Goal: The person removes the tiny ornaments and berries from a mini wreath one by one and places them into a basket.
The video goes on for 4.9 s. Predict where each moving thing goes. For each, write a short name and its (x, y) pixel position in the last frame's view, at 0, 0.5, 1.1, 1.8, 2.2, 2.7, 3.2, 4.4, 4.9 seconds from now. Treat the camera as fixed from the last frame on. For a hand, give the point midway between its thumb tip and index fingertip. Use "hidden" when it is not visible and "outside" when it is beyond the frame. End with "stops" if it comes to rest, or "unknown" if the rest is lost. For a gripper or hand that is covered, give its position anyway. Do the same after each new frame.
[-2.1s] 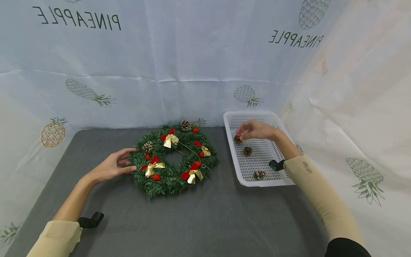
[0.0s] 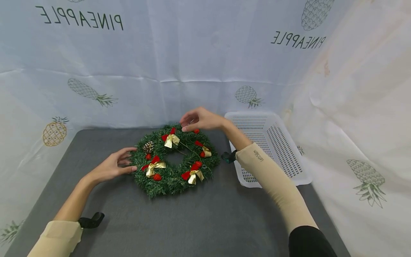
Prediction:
white-tipped pine cone: (148, 147) (148, 147) (148, 147) (148, 147) (149, 149) (149, 148) (150, 142) (186, 120) (205, 115)
right hand: (180, 127) (162, 139) (153, 139) (146, 146) (145, 149) (146, 150) (147, 143) (186, 120) (206, 116)

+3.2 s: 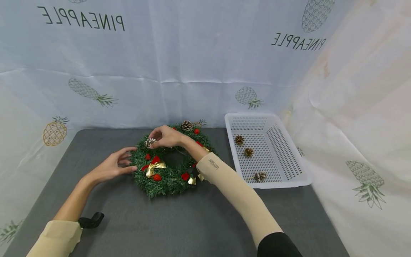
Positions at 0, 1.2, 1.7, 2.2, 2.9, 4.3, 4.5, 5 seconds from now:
white-tipped pine cone: (150, 143) (187, 121) (206, 116) (223, 117) (237, 127) (243, 140) (241, 141) (240, 149)
right hand: (147, 144) (186, 121) (206, 116) (224, 117) (239, 127) (245, 142) stops

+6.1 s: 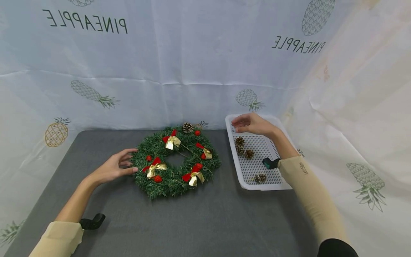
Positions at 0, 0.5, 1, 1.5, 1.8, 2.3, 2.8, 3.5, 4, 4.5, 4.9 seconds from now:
large white-tipped pine cone: (188, 128) (188, 128) (188, 128) (188, 128) (188, 128) (187, 127) (188, 126) (195, 121) (209, 116) (228, 121) (242, 126)
right hand: (234, 127) (222, 119) (208, 116) (196, 119) (193, 122) (185, 127) (185, 127) (193, 121) (209, 116) (228, 120) (243, 127)

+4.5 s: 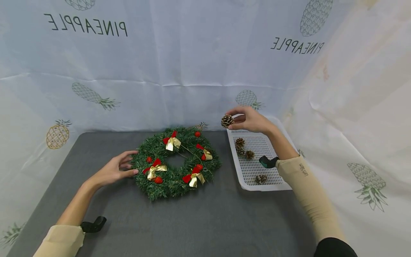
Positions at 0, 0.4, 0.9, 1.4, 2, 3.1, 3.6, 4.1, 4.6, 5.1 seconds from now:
large white-tipped pine cone: (227, 121) (242, 126) (250, 136) (250, 144) (249, 146) (247, 151) (245, 167) stops
right hand: (227, 121) (243, 127) (252, 137) (251, 146) (250, 147) (249, 154) (248, 154) (245, 150) (241, 142) (232, 132)

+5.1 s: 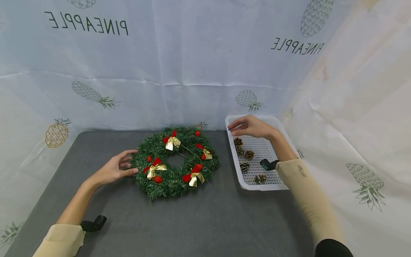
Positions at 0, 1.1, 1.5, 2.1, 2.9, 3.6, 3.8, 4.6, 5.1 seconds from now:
red berry ornament: (198, 133) (198, 133) (198, 133) (199, 134) (202, 130) (208, 126) (213, 128) (246, 135) (257, 144)
right hand: (231, 132) (198, 129) (196, 130) (196, 135) (199, 130) (207, 127) (212, 128) (246, 136) (258, 145)

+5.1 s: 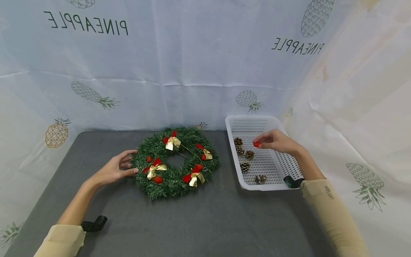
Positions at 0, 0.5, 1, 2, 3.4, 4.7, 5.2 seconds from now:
red berry ornament: (257, 144) (263, 147) (270, 148) (255, 162) (255, 162) hidden hidden
right hand: (258, 146) (265, 149) (271, 149) (272, 153) (248, 140) (205, 156) (205, 158)

